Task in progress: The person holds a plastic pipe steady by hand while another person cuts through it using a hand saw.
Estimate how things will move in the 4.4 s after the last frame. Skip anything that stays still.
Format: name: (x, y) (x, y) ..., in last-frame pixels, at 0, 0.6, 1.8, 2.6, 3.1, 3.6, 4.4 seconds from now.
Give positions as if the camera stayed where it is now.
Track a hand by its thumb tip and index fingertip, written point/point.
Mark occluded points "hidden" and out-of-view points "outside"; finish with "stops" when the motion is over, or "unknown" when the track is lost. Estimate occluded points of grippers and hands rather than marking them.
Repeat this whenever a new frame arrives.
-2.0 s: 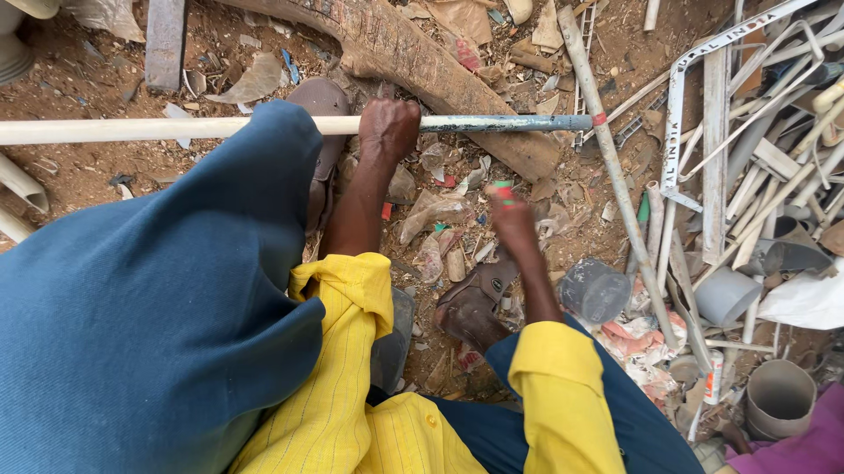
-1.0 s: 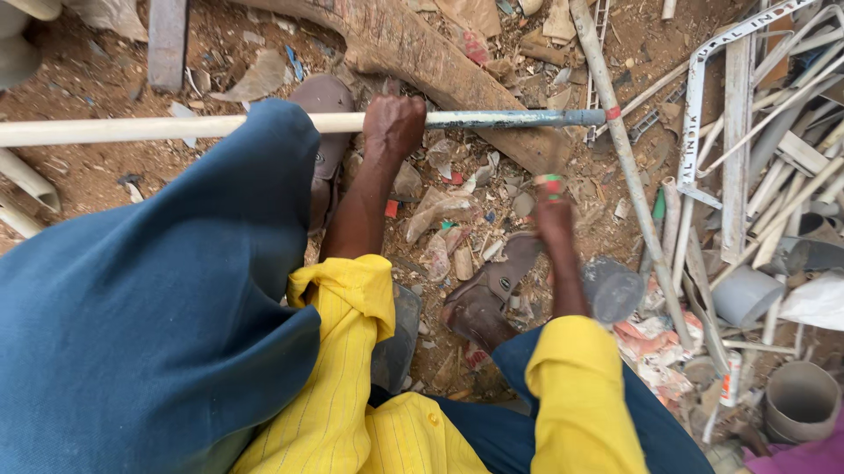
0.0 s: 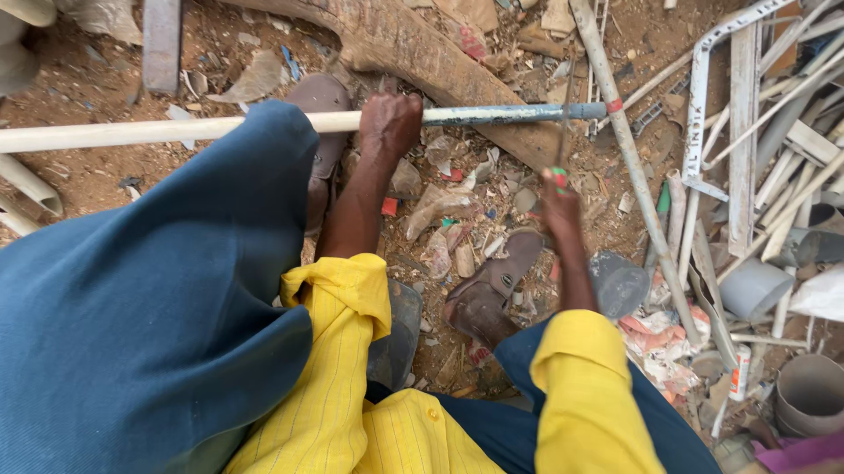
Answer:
long white plastic pipe with blue-painted end: (222, 128) (222, 119) (419, 129) (125, 124) outside outside outside
knife with red and green handle: (559, 170) (505, 178) (543, 153) (516, 160) (514, 166) (514, 174) (502, 203)
left hand: (407, 110)/(403, 114) (405, 108)/(401, 112) outside (284, 129)/(264, 109) (270, 19)/outside outside (309, 39)/(324, 30)
right hand: (542, 178)/(537, 204) (499, 181)/(494, 201) (538, 160)/(533, 176) (508, 160)/(495, 188) (506, 168)/(498, 195) (505, 175)/(497, 204) (495, 205)/(491, 236)

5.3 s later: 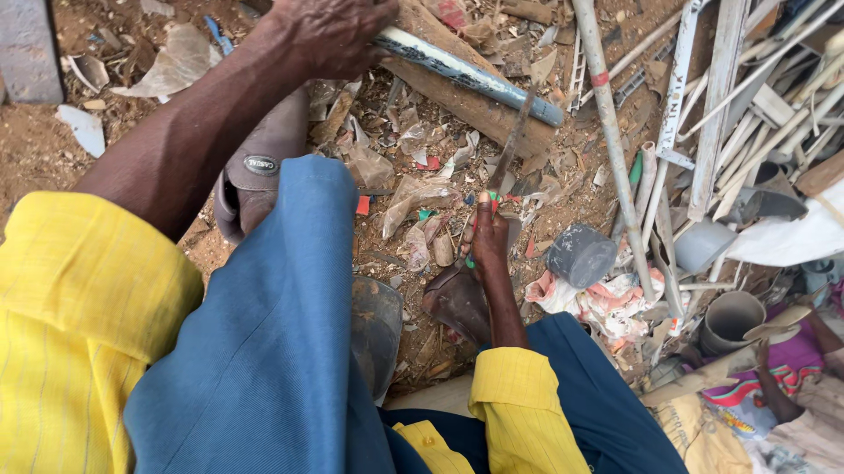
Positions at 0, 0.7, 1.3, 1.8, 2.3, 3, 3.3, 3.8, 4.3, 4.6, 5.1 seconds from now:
knife with red and green handle: (492, 194) (511, 179) (515, 182) (498, 166) (499, 174) (508, 171) (467, 171) (458, 171) (440, 176) (504, 176) (507, 174)
left hand: (384, 51)/(382, 20) (401, 62)/(394, 25) (402, 63)/(391, 28) unknown
right hand: (488, 197)/(473, 223) (510, 187)/(491, 197) (512, 188)/(495, 202) (487, 177)/(479, 186) (486, 180)/(484, 182) (504, 181)/(486, 198) (469, 186)/(462, 196) (462, 185)/(458, 196) (448, 191)/(443, 198) (497, 186)/(479, 201) (505, 190)/(486, 201)

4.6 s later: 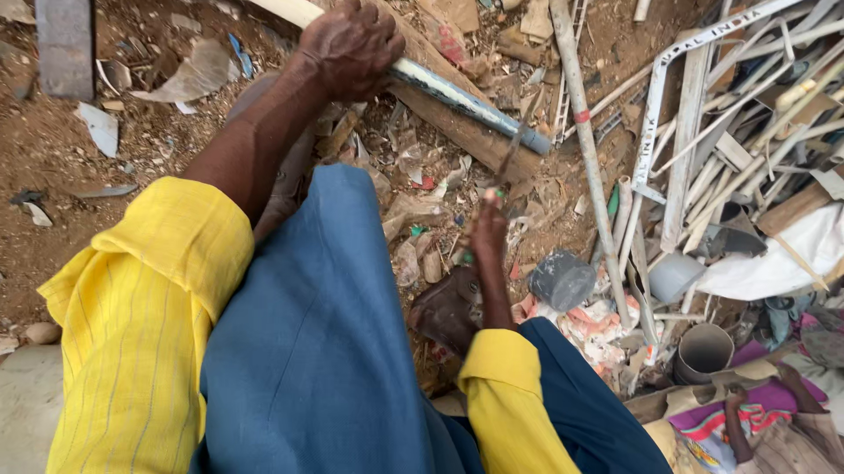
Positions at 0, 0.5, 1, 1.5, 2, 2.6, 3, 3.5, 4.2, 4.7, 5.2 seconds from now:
knife with red and green handle: (496, 190) (498, 188) (502, 193) (496, 189) (489, 187) (435, 186) (479, 190) (474, 190) (444, 183) (432, 187) (436, 184)
left hand: (397, 75)/(378, 43) (397, 79)/(376, 48) (398, 75)/(377, 49) (395, 75)/(377, 45) (390, 72)/(370, 45) (396, 73)/(373, 49) (404, 79)/(381, 47) (402, 80)/(372, 60) stops
right hand: (490, 198)/(471, 213) (496, 203)/(478, 213) (494, 199)/(476, 216) (493, 197)/(472, 214) (479, 197)/(462, 211) (450, 196)/(445, 199) (475, 198)/(459, 214) (472, 198)/(460, 204) (448, 196)/(443, 200) (443, 199)/(434, 206) (447, 195)/(444, 202)

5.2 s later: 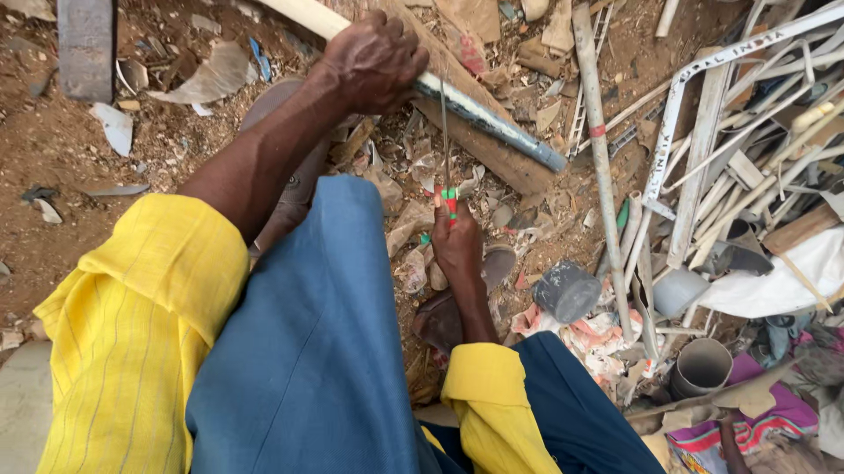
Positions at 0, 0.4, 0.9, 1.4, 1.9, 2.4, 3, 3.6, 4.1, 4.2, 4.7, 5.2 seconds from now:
knife with red and green handle: (448, 191) (466, 192) (464, 198) (451, 198) (462, 197) (454, 192) (506, 201) (518, 202) (515, 200) (480, 195) (482, 200) (462, 200)
right hand: (460, 203)/(455, 209) (468, 203)/(458, 208) (468, 208)/(459, 212) (461, 205)/(449, 215) (464, 206)/(455, 216) (454, 203)/(449, 206) (497, 202)/(483, 213) (512, 208)/(493, 230) (507, 209)/(490, 230) (481, 203)/(466, 219) (479, 204)/(466, 221) (461, 208)/(453, 223)

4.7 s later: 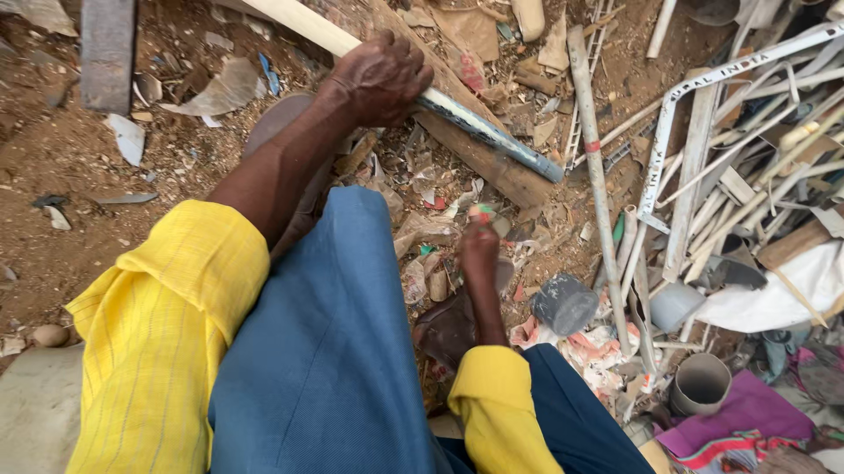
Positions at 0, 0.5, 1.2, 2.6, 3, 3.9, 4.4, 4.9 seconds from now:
long white plastic pipe with blue-painted end: (438, 101) (440, 104) (444, 105) (326, 43) (328, 49) (334, 49) stops
knife with red and green handle: (484, 208) (464, 207) (475, 212) (453, 212) (465, 201) (493, 220) (472, 208) (455, 205)
left hand: (420, 90)/(401, 72) (426, 96)/(407, 75) (426, 101)/(407, 75) (421, 119)/(408, 86) stops
right hand: (481, 212)/(469, 228) (464, 215)/(455, 230) (473, 221)/(466, 227) (455, 218)/(445, 234) (463, 212)/(456, 224) (495, 229)/(483, 230) (482, 224)/(476, 225) (474, 226)/(466, 223)

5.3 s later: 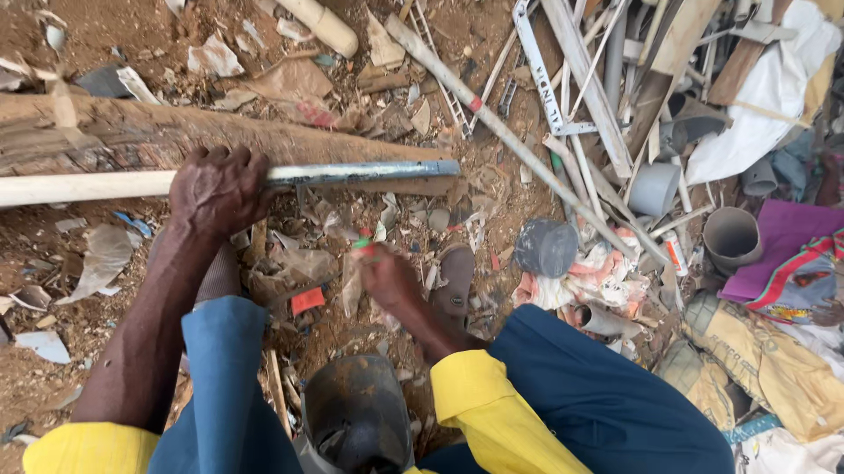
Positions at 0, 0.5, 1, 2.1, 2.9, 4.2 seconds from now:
long white plastic pipe with blue-painted end: (158, 183) (156, 184) (157, 182) (145, 178) (149, 179) (142, 176)
knife with red and green handle: (361, 242) (369, 248) (450, 222) (430, 214) (392, 229) (422, 218)
right hand: (375, 250)/(375, 252) (370, 259)/(376, 263) (443, 233)/(443, 237) (424, 231)/(421, 244) (397, 240)/(398, 248) (417, 231)/(408, 244)

